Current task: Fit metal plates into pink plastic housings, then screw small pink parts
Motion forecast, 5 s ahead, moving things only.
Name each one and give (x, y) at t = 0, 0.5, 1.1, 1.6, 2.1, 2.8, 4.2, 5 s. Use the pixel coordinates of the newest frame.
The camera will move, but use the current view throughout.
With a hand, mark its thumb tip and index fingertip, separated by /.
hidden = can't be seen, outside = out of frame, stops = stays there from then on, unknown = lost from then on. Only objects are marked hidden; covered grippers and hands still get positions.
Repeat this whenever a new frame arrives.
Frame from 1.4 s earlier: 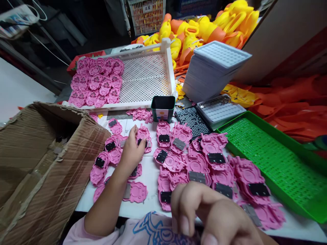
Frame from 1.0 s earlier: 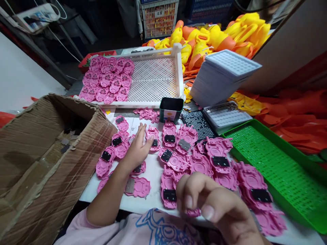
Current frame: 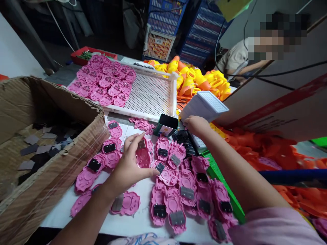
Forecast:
pink housing with grey plate: (144, 154) (144, 154) (147, 156) (158, 165) (160, 167) (165, 175) (169, 185) (162, 165)
left hand: (156, 168)/(144, 133) (145, 153)/(143, 134) (151, 155)/(141, 140) (161, 160)/(152, 151) (161, 166)/(159, 157) (165, 175)/(166, 163) (168, 196)/(164, 181) (173, 173)/(159, 155)
right hand: (182, 125)/(184, 123) (178, 127)/(178, 122) (202, 140)/(196, 136) (176, 168)/(173, 165) (176, 168)/(172, 168) (183, 173)/(177, 175) (143, 123)/(146, 122) (203, 166)/(197, 158)

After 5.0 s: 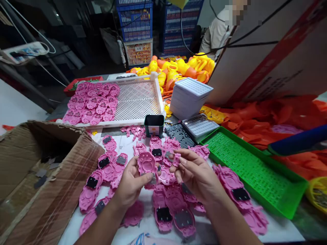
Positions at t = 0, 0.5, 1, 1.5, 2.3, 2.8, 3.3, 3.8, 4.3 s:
pink housing with grey plate: (147, 168) (155, 180) (157, 184) (157, 185) (153, 190) (142, 197) (140, 177) (154, 164) (141, 152)
small pink plastic part: (175, 161) (165, 164) (155, 166) (156, 166) (153, 173) (142, 173) hidden hidden hidden
left hand: (155, 174)/(146, 159) (156, 172)/(151, 163) (158, 175)/(153, 164) (160, 177)/(155, 165) (151, 176)/(150, 175) (142, 174)/(145, 176) (140, 160)/(138, 165) (135, 173)/(129, 157) (129, 176)/(127, 160)
right hand: (179, 159)/(176, 153) (168, 168)/(163, 163) (164, 169)/(158, 165) (164, 171)/(159, 169) (160, 183)/(156, 180) (165, 191)/(159, 183) (149, 200)/(142, 195) (157, 178)/(152, 171) (144, 165)/(139, 161)

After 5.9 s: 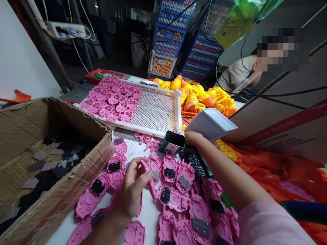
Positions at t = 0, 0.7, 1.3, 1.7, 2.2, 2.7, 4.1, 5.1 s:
pink housing with grey plate: (148, 179) (170, 200) (179, 193) (180, 194) (183, 205) (201, 223) (176, 208) (184, 223)
small pink plastic part: hidden hidden hidden hidden hidden hidden (222, 211) (185, 203)
left hand: (149, 171)/(147, 163) (170, 184)/(164, 168) (169, 181)/(153, 167) (173, 187)/(158, 172) (181, 209)/(167, 195) (190, 236)/(176, 211) (193, 230)/(179, 189) (179, 205)/(187, 207)

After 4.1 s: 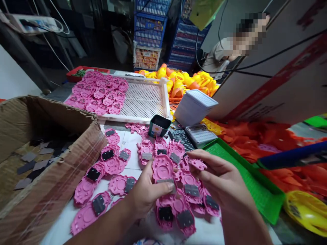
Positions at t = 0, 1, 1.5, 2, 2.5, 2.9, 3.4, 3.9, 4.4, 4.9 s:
pink housing with grey plate: (163, 175) (169, 189) (168, 192) (150, 181) (146, 165) (148, 187) stops
small pink plastic part: (197, 164) (172, 170) (171, 171) (147, 156) hidden hidden hidden hidden hidden hidden
left hand: (176, 185)/(167, 161) (167, 173)/(175, 174) (172, 172)/(174, 178) (155, 154)/(149, 160) (150, 155)/(146, 148) (141, 176)/(139, 166) (140, 188)/(139, 167) (140, 185)/(141, 171) (134, 190)/(136, 174) (131, 192)/(134, 174)
right hand: (192, 168)/(189, 156) (181, 176)/(176, 169) (179, 178)/(177, 175) (187, 186)/(185, 178) (186, 185)/(184, 177) (182, 180)/(181, 174) (184, 179)/(181, 171) (218, 185)/(217, 179) (199, 142)/(197, 143) (172, 124)/(173, 121)

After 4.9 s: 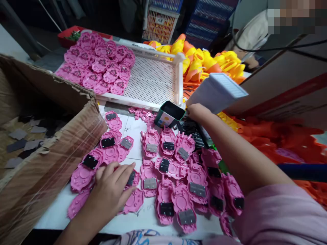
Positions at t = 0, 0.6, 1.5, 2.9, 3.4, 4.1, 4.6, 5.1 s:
pink housing with dark plate: (131, 178) (125, 180) (180, 172) (189, 189) (178, 192) (168, 177) (184, 198) (188, 200)
small pink plastic part: hidden hidden hidden hidden hidden (172, 121) (194, 173) (193, 176)
left hand: (131, 183)/(135, 166) (127, 182)/(134, 180) (172, 171)/(171, 154) (173, 187)/(171, 169) (160, 191)/(163, 169) (174, 195)/(167, 160) (186, 212)/(169, 169) (192, 216)/(175, 172)
right hand: (182, 112)/(183, 109) (201, 114)/(200, 116) (206, 168)/(199, 167) (221, 202)/(207, 189) (137, 116)/(136, 116) (172, 132)/(168, 130) (201, 185)/(197, 179) (207, 188)/(199, 184)

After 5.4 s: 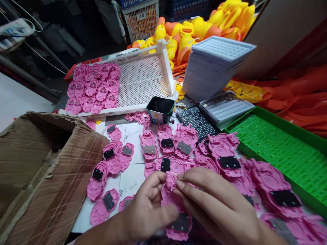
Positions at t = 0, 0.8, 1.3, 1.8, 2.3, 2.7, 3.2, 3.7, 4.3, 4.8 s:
pink housing with dark plate: (176, 208) (163, 200) (143, 180) (145, 187) (154, 188) (154, 188) (154, 188) (154, 188) (154, 188) hidden
pink housing with grey plate: (127, 203) (127, 203) (127, 203) (127, 203) (127, 203) (127, 203) (137, 214) (137, 154) (165, 165) (176, 185)
small pink plastic part: (171, 180) (160, 187) (134, 161) hidden hidden hidden hidden hidden hidden hidden
left hand: (179, 208)/(175, 187) (160, 192)/(165, 192) (135, 164)/(137, 162) (143, 165)/(140, 155) (148, 168)/(144, 162) (134, 214)/(135, 196) (128, 224)/(134, 205) (144, 159)/(137, 143) (163, 171)/(159, 154) (169, 186)/(177, 176)
right hand: (187, 193)/(176, 188) (189, 218)/(175, 206) unknown

